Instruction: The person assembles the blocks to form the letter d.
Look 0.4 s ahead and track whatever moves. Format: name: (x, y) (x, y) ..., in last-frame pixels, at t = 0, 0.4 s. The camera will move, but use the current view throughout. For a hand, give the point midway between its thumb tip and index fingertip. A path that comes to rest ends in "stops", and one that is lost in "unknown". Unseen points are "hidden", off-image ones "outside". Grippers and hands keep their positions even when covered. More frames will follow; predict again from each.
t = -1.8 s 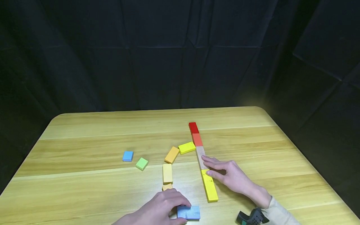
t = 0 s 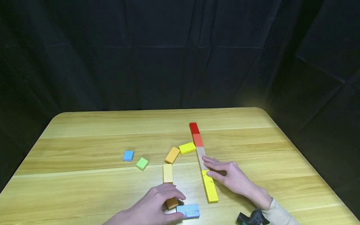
left hand: (191, 203) (163, 171)

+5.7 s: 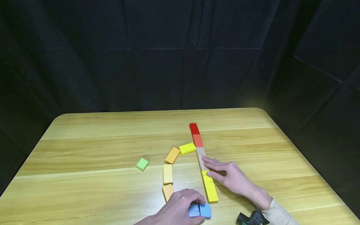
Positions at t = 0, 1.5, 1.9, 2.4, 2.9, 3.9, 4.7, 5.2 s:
small green square block: (142, 164) (142, 164) (142, 164) (142, 164) (142, 163) (143, 163) (145, 163) (153, 167)
left hand: (210, 206) (204, 197) (173, 173) (151, 161) (151, 162) (151, 162) (151, 162) (158, 165)

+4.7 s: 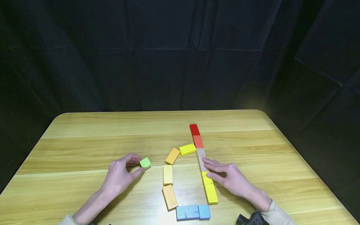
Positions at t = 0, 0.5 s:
small green square block: (145, 163) (153, 167)
left hand: (151, 162) (158, 165)

